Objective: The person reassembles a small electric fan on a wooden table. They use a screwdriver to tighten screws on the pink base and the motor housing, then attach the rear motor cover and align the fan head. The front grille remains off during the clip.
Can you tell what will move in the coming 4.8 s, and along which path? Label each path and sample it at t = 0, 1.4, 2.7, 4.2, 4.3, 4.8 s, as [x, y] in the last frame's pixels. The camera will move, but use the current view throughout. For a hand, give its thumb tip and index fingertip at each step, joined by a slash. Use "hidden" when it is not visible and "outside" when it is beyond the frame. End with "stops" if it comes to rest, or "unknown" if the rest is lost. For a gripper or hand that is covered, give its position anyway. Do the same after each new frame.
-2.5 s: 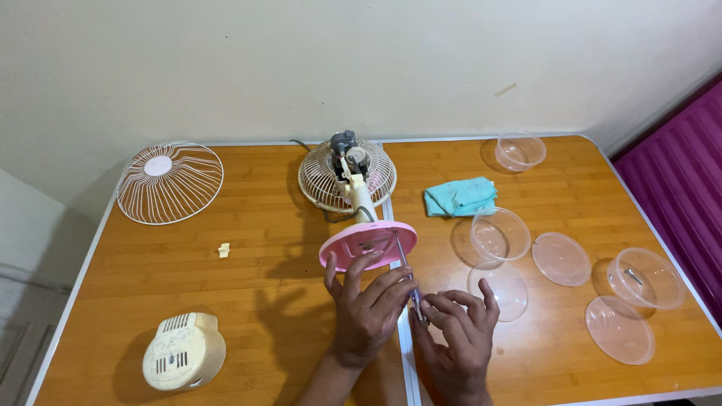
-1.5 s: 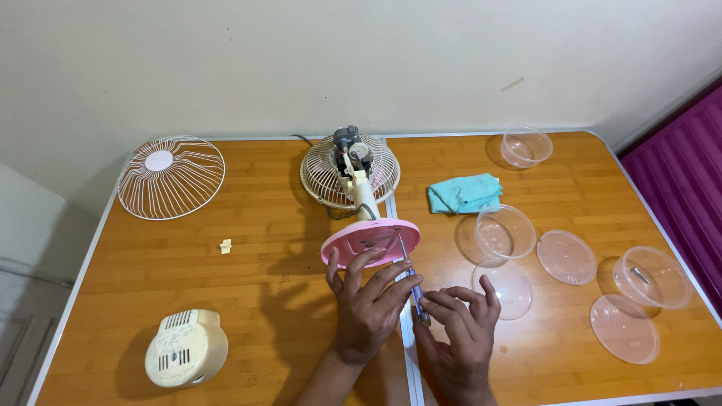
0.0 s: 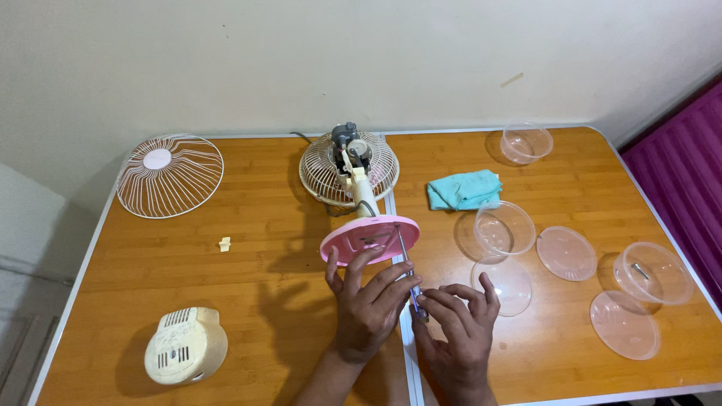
purple-handled screwdriver: [411, 276] [411, 280] [420, 307] [406, 319] stops
left hand: [414, 289]/[416, 278] [411, 291]/[416, 284] [411, 312]/[417, 300] [459, 320]/[465, 298] [472, 319]/[478, 297] [472, 307]/[485, 299]
right hand: [414, 313]/[422, 300] [411, 313]/[426, 303] [446, 325]/[451, 303] [501, 308]/[503, 300] [505, 305]/[508, 297] [491, 304]/[496, 297]

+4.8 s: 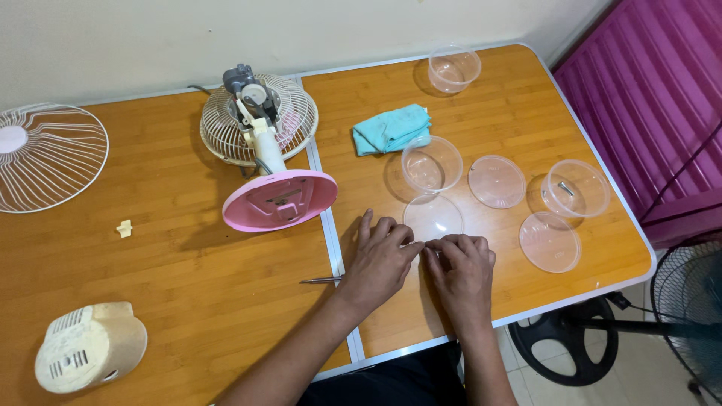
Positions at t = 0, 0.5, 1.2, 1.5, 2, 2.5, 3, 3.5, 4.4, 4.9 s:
small metal screw: [425, 245] [427, 242] [406, 243] [348, 244] [278, 222] [260, 206] [256, 203] hidden hidden hidden
left hand: [410, 258]/[422, 248] [414, 264]/[423, 247] [400, 277]/[407, 244] [343, 281]/[346, 245] [286, 258]/[273, 229] [271, 248]/[256, 211] [270, 245]/[246, 206] [269, 245]/[247, 210] [262, 242]/[249, 207] [274, 266]/[266, 246]
right hand: [427, 253]/[431, 245] [426, 251]/[430, 243] [409, 252]/[413, 241] [356, 252]/[357, 241] [289, 230]/[283, 218] [270, 214]/[264, 204] [267, 209]/[265, 201] [264, 208]/[274, 200] [262, 208]/[271, 203] [309, 246]/[310, 235]

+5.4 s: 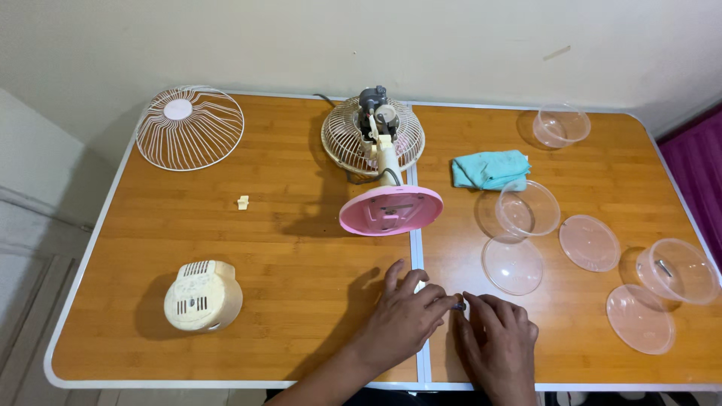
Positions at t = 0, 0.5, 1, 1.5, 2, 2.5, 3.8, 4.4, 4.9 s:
purple-handled screwdriver: [438, 302] [426, 298] [403, 273] [392, 260] [392, 256] stops
left hand: [441, 321]/[456, 299] [427, 307]/[434, 301] [399, 292]/[404, 271] [391, 283]/[390, 264] [393, 277]/[390, 258] [392, 277]/[390, 258] [389, 275]/[382, 255] [387, 273]/[393, 252] [384, 269]/[391, 251]
right hand: [461, 320]/[467, 294] [436, 323]/[447, 314] [416, 310]/[426, 305] [398, 307]/[405, 304] [397, 302]/[406, 299] [396, 300]/[405, 298] [387, 301]/[391, 287] [384, 299]/[398, 281] [391, 294]/[396, 289]

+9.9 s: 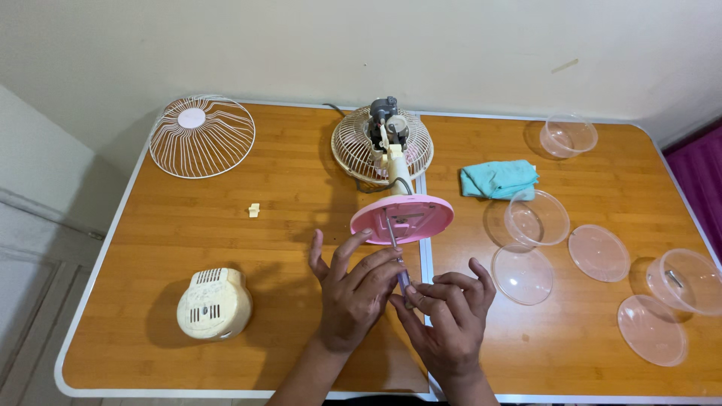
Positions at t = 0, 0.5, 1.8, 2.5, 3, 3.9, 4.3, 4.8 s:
right hand: [394, 298]/[408, 290] [403, 293]/[412, 294] [408, 294]/[414, 294] [402, 294]/[415, 289] [402, 295]/[409, 296] [405, 294]/[410, 290] [404, 289]/[411, 292] [404, 287]/[415, 292]

